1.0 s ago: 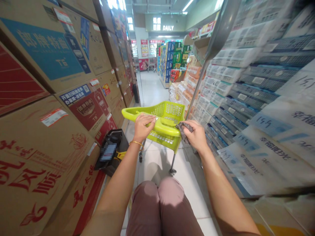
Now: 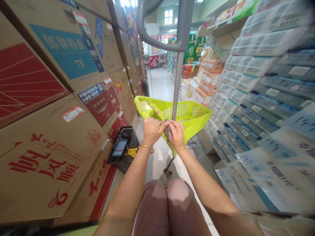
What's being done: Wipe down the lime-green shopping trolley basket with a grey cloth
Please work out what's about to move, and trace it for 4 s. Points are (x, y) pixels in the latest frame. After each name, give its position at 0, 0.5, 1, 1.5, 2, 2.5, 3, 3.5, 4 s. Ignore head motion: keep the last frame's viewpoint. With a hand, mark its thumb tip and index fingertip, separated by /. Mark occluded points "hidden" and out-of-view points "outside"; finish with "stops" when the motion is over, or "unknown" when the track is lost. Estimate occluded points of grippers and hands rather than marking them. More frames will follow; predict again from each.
grey cloth: (167, 130) (166, 128) (174, 126) (161, 125) (174, 127) (162, 125) (168, 123) stops
left hand: (168, 122)/(164, 127) (164, 120)/(163, 127) (156, 119)/(154, 125) (161, 122)/(158, 121) (161, 122)/(155, 121) (160, 120)/(154, 118) (156, 116)/(149, 111) (166, 117)/(164, 113) (165, 117)/(163, 118)
right hand: (170, 130)/(166, 122) (166, 131)/(164, 123) (174, 127)/(173, 121) (163, 126)/(161, 119) (177, 128)/(175, 122) (164, 124)/(160, 118) (170, 121)/(167, 116) stops

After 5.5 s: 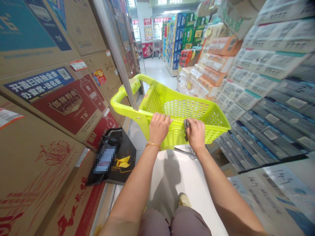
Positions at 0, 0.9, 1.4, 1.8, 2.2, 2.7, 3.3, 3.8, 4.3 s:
lime-green shopping trolley: (175, 115) (173, 113) (171, 112) (171, 112) (171, 111) (171, 112) (166, 115) (164, 118) (163, 119)
grey cloth: (187, 127) (181, 125) (170, 122) (190, 126) (173, 121) (191, 126) (182, 130) (188, 140) (179, 137)
left hand: (171, 121)/(169, 119) (170, 120)/(166, 120) (169, 119)/(167, 119) (169, 118)/(167, 117) (171, 118)/(168, 117) (172, 119)/(167, 118) (182, 132)/(182, 130) (180, 133)/(178, 133) (179, 135)/(178, 137)
right hand: (189, 126)/(186, 119) (183, 125)/(180, 118) (172, 121)/(170, 115) (192, 125)/(189, 118) (175, 120)/(173, 114) (193, 126)/(191, 119) (183, 133)/(183, 124) (191, 141)/(189, 131) (180, 137)/(181, 128)

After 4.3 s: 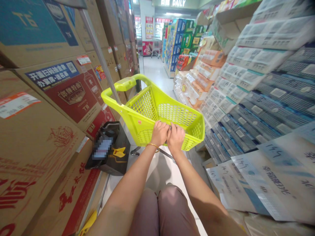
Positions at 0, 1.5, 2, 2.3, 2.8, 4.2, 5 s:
grey cloth: (169, 130) (190, 134) (175, 126) (180, 127) (183, 130) (179, 138) (175, 140)
left hand: (169, 129)/(168, 131) (175, 128)/(174, 128) (174, 124)/(173, 124) (171, 121)/(169, 122) (177, 127)/(179, 126) (177, 133)/(176, 137) (173, 135)/(172, 138)
right hand: (170, 130)/(171, 123) (190, 133)/(189, 129) (174, 126)/(175, 121) (181, 128)/(180, 123) (182, 129)/(182, 125) (178, 138)/(177, 133) (176, 139)/(174, 134)

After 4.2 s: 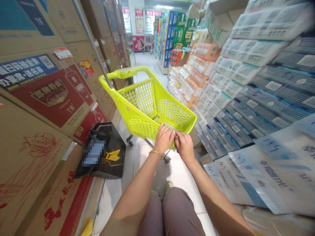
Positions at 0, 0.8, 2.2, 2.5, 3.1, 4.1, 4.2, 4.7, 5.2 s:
lime-green shopping trolley: (152, 109) (151, 109) (153, 108) (154, 109) (156, 108) (159, 105) stops
grey cloth: (176, 137) (172, 139) (180, 133) (171, 137) (180, 129) (175, 130) (175, 131) (170, 132) (172, 131)
left hand: (174, 132)/(173, 136) (170, 134)/(169, 138) (171, 139)/(170, 143) (170, 140)/(169, 143) (162, 136)/(162, 140) (165, 133)/(166, 132) stops
right hand: (175, 138)/(174, 132) (173, 139)/(171, 134) (181, 130)/(178, 127) (171, 136)/(168, 132) (180, 127)/(177, 125) (176, 129)/(174, 124) (175, 129)/(173, 124) (171, 131)/(168, 126) (173, 130)/(170, 125)

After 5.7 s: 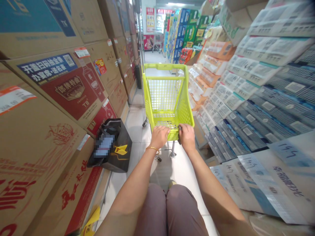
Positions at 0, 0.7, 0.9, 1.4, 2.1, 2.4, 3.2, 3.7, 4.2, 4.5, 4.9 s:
lime-green shopping trolley: (167, 104) (166, 103) (168, 103) (168, 102) (171, 104) (171, 104) (174, 103) (170, 102) (169, 106) (175, 108) (179, 110)
grey cloth: (180, 132) (173, 132) (172, 134) (178, 133) (171, 135) (175, 131) (174, 130) (159, 122) (152, 125) (156, 124) (157, 129)
left hand: (169, 131)/(169, 132) (172, 133)/(171, 135) (170, 132)/(170, 135) (170, 132)/(169, 132) (169, 133)/(168, 137) (173, 133)/(169, 136) (170, 128)/(169, 123) (157, 119)/(157, 120) (153, 118)/(151, 122) (154, 119)/(152, 124) (155, 120)/(153, 124)
right hand: (181, 129)/(178, 124) (174, 132)/(172, 127) (174, 132)/(172, 127) (178, 131)/(175, 126) (170, 134)/(168, 128) (176, 130)/(174, 125) (174, 132)/(175, 126) (159, 124)/(158, 121) (152, 129)/(149, 128) (156, 129)/(152, 127) (159, 132)/(155, 132)

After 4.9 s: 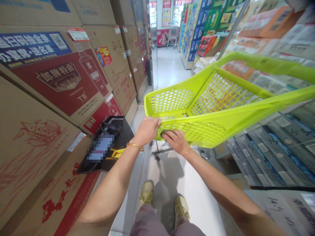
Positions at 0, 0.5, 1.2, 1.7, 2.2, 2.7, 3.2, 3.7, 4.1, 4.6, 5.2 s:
lime-green shopping trolley: (198, 108) (199, 109) (196, 108) (193, 107) (190, 106) (190, 106) (189, 107) (189, 109) (186, 110) (187, 109) (186, 111)
grey cloth: (164, 133) (165, 136) (167, 135) (168, 121) (168, 128) (168, 130) (169, 122) (165, 132) (176, 126) (174, 134) (176, 127)
left hand: (161, 121)/(159, 127) (165, 121)/(159, 129) (166, 122)/(167, 122) (165, 120)/(164, 121) (161, 118)/(160, 120) (161, 118)/(158, 121) (158, 119)/(156, 121) (156, 120)/(153, 124) (174, 121)/(168, 127) stops
right hand: (166, 138)/(161, 136) (166, 142)/(161, 140) (164, 138)/(160, 137) (170, 126)/(165, 122) (169, 132)/(164, 130) (168, 135)/(164, 133) (169, 128)/(165, 125) (167, 138)/(161, 135) (175, 132)/(169, 129) (171, 141)/(166, 138) (176, 132)/(172, 130)

